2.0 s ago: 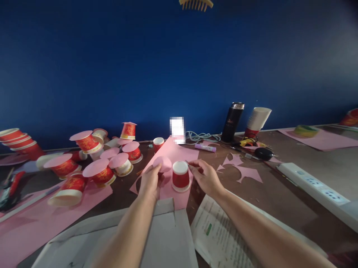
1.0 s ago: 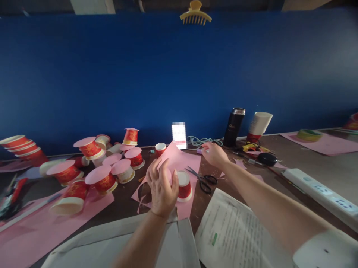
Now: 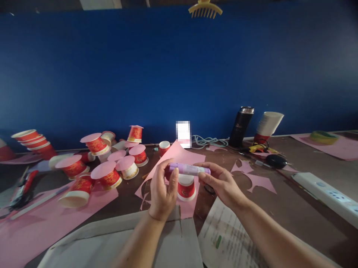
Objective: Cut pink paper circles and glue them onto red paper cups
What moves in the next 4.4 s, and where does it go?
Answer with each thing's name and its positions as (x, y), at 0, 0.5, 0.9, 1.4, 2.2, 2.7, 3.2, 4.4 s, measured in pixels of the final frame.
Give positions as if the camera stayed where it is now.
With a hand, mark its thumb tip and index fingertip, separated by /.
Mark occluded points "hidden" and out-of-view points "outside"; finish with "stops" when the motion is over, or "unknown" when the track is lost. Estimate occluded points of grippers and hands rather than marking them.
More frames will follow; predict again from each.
purple glue stick: (191, 170) (200, 171) (206, 173) (237, 154) (211, 167) (210, 168) (206, 169) (206, 169)
purple glue cap: (175, 167) (186, 179) (192, 184) (173, 178) (165, 173) (168, 173) hidden hidden
left hand: (176, 172)/(173, 161) (195, 183)/(189, 171) (202, 187)/(188, 187) (182, 177)/(176, 177) (171, 169)/(171, 170) (192, 184)/(181, 168) stops
right hand: (201, 172)/(196, 164) (204, 171)/(197, 174) (207, 170)/(203, 179) (236, 145)/(232, 154) (203, 169)/(202, 171) (202, 170)/(200, 171) (198, 172)/(198, 174) (197, 175)/(199, 176)

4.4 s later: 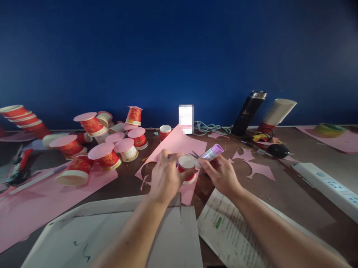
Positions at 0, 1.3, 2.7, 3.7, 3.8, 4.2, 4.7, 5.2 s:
right hand: (200, 160)/(201, 162) (202, 161)/(201, 158) (198, 163)/(198, 162) (203, 160)/(203, 157) (199, 164)/(198, 160) (202, 160)/(203, 158) (202, 160)/(203, 158) (207, 153)/(206, 159)

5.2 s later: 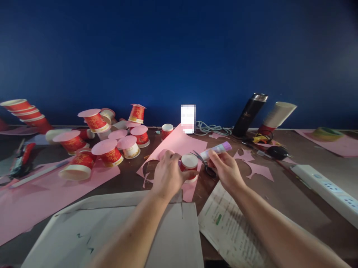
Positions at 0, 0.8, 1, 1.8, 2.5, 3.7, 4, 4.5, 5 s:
purple glue stick: (216, 151) (213, 153) (211, 154) (216, 155) (212, 160) (214, 155) stops
right hand: (209, 152)/(208, 158) (209, 154)/(207, 157) (205, 157)/(206, 158) (206, 159)/(209, 156) (202, 164)/(204, 159) (204, 160)/(206, 158) (205, 159)/(209, 157) (203, 163)/(206, 159) (206, 160)/(208, 158)

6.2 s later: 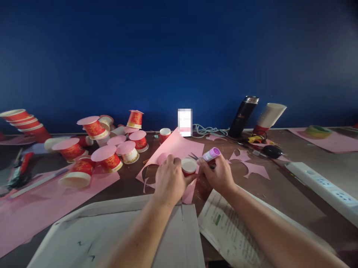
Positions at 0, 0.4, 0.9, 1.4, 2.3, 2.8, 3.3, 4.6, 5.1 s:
purple glue stick: (209, 156) (205, 162) (208, 160) (210, 158) (205, 158) (206, 156) (211, 157) (213, 161) (209, 159)
left hand: (195, 171)/(180, 167) (190, 169)/(178, 165) (191, 169)/(177, 165) (193, 169)/(177, 166) (193, 169)/(175, 166) (196, 181)/(184, 160) (193, 178)/(185, 170) (193, 175)/(179, 170) (194, 173)/(179, 169)
right hand: (201, 159)/(206, 158) (196, 168)/(199, 163) (199, 164)/(200, 161) (199, 162)/(202, 159) (199, 161)/(200, 158) (201, 157)/(202, 156) (204, 159)/(205, 159) (202, 165)/(203, 163) (199, 164)/(202, 161)

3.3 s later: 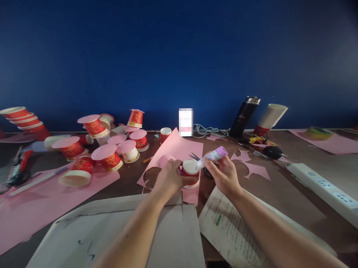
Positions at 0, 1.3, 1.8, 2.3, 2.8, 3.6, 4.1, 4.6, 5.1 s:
left hand: (194, 177)/(185, 170) (194, 175)/(180, 169) (195, 173)/(180, 168) (196, 174)/(178, 167) (195, 180)/(188, 169) (194, 176)/(181, 169) (195, 176)/(180, 169) (194, 177)/(181, 167) (196, 180)/(183, 168)
right hand: (205, 159)/(206, 158) (204, 165)/(204, 162) (200, 163)/(204, 161) (200, 161)/(203, 159) (202, 159)/(204, 158) (200, 164)/(202, 161) (205, 159)/(207, 156) (198, 167)/(201, 164) (200, 163)/(203, 161)

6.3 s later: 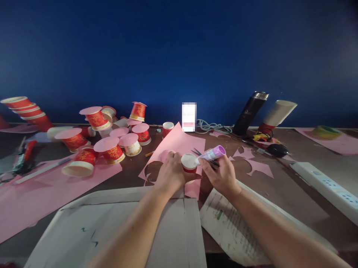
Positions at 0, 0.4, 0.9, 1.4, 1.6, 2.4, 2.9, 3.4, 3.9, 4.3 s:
right hand: (200, 161)/(203, 158) (203, 157)/(207, 155) (200, 161)/(203, 158) (211, 148)/(210, 152) (215, 143)/(210, 151) (209, 150)/(207, 158) (207, 149)/(208, 155) (204, 153)/(210, 154) (205, 160)/(205, 155) (206, 160)/(205, 156)

